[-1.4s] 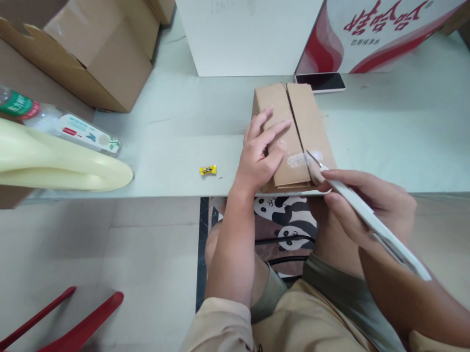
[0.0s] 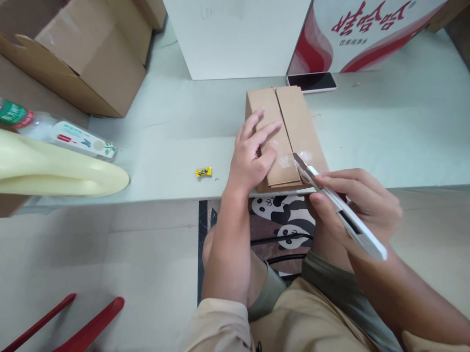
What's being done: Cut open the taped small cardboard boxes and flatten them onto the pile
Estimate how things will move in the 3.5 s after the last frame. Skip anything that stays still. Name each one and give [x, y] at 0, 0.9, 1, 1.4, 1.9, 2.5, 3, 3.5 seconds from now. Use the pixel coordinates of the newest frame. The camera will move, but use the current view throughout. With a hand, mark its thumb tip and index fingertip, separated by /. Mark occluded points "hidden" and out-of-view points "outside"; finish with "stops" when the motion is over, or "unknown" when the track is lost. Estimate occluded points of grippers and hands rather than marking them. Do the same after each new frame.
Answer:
small brown cardboard box: [283, 139] [287, 138] [287, 138] [269, 137] [280, 135] [310, 141] [312, 132] [316, 126]
white utility knife: [344, 210] [389, 203] [372, 195] [353, 187] [338, 181] [384, 181] [370, 168] [369, 167]
left hand: [275, 144]/[280, 124] [271, 146]/[276, 122] [269, 146]/[273, 123] [249, 133]/[252, 128] [221, 128]/[247, 131] [273, 163]/[265, 167] [270, 170]/[259, 149] [262, 136]/[243, 153]
right hand: [307, 200]/[313, 180] [357, 184]/[365, 174] [340, 183]/[354, 170] [325, 178]/[336, 165] [315, 179]/[325, 163] [366, 175]/[364, 162] [341, 175]/[359, 151] [332, 174]/[365, 150]

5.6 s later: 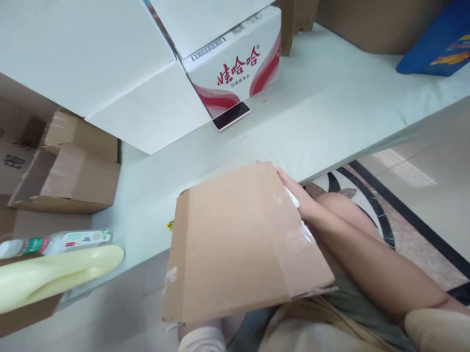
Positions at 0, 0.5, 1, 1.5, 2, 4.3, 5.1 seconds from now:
small brown cardboard box: [242, 244] [227, 251] [208, 180] [240, 177] [216, 175] [302, 19] [219, 96]
white utility knife: [292, 198] [303, 186] [302, 175] [299, 174] [311, 181] [238, 179] [238, 179]
right hand: [265, 205]/[262, 175] [272, 180]/[276, 178] [282, 170]/[287, 165] [278, 173]/[286, 165] [278, 184]/[277, 169] [318, 46]/[332, 26] [254, 133]/[243, 124]

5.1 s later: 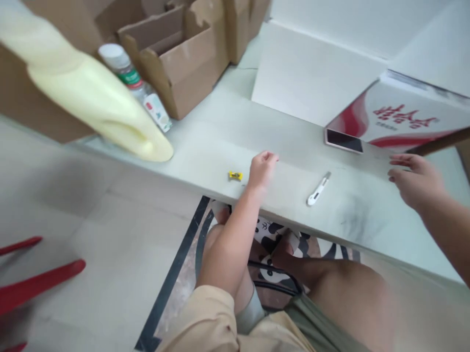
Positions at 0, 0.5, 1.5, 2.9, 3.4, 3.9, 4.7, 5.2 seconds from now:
white utility knife: [319, 189] [319, 189] [319, 189] [319, 189] [319, 189] [319, 189] [319, 189] [339, 181]
small brown cardboard box: [180, 59] [180, 59] hidden [298, 194] [293, 157] [315, 146] [299, 159] [299, 159]
left hand: [276, 157]/[274, 163] [254, 150]/[253, 158] [239, 148]/[237, 158] [291, 156]/[292, 152] unknown
right hand: [386, 175]/[386, 161] [223, 118]/[209, 104] unknown

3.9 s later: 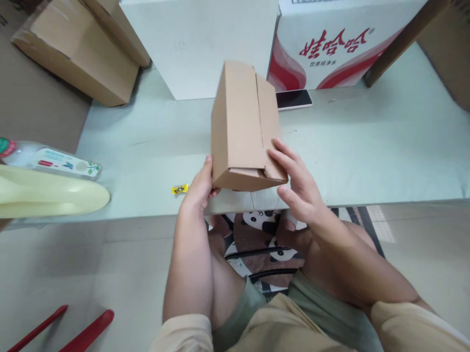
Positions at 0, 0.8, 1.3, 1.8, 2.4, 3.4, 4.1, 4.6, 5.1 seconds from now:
white utility knife: [260, 178] [260, 178] [282, 156] [305, 188] [276, 209] [276, 208] [278, 212] [302, 163] [311, 159]
small brown cardboard box: [246, 127] [234, 149] [235, 149] [237, 144] [240, 143] [240, 144] [238, 141] [234, 141] [227, 140]
left hand: [212, 152]/[219, 172] [221, 171]/[231, 152] [220, 168]/[230, 151] [225, 162]/[238, 146] [225, 163]/[236, 145] [225, 163]/[236, 146] [225, 162]/[234, 146] [218, 165]/[226, 147] [182, 155]/[195, 155]
right hand: [275, 190]/[266, 152] [277, 166]/[268, 156] [272, 166]/[277, 159] [297, 201]/[296, 198] [278, 228]/[272, 237] [273, 235]/[268, 247] [276, 244]/[274, 258] [283, 168]/[280, 163] [274, 181]/[275, 169]

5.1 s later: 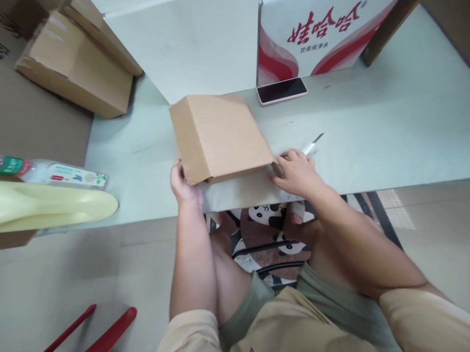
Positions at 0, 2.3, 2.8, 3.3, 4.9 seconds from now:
small brown cardboard box: [222, 139] [258, 180] [279, 213] [251, 123] outside
right hand: [272, 176]/[272, 163] [354, 125]/[335, 144] [302, 153]/[308, 158] [351, 110]/[310, 126] [459, 41]/outside

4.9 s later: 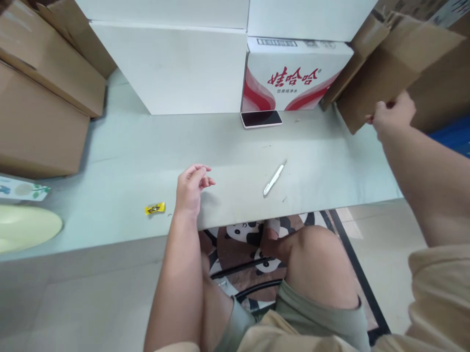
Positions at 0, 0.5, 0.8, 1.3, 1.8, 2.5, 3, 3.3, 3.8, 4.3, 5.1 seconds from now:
small brown cardboard box: [393, 68] [374, 66] [374, 66] [374, 66] hidden hidden hidden hidden hidden hidden hidden
small brown cardboard box: [38, 122] [38, 122] [38, 122] [38, 122] [38, 122] [86, 111] [232, 128] [247, 167] [233, 175] [227, 173] [236, 177]
left hand: [206, 168]/[208, 171] [212, 166]/[215, 170] [210, 167]/[213, 170] [198, 170]/[202, 173] [134, 200]/[124, 199] [99, 210]/[90, 216] [109, 197]/[99, 205] [135, 181]/[150, 164] [171, 161]/[185, 153] [188, 163]/[194, 173] [195, 165]/[182, 162]
right hand: [377, 108]/[380, 95] [350, 116]/[367, 91] [351, 111]/[377, 88] [335, 123]/[348, 107] [185, 151]/[176, 136] [17, 140]/[41, 128] [225, 144]/[212, 129] [263, 191]/[238, 180] [294, 175]/[279, 168] [309, 164]/[287, 158] [295, 171]/[273, 167]

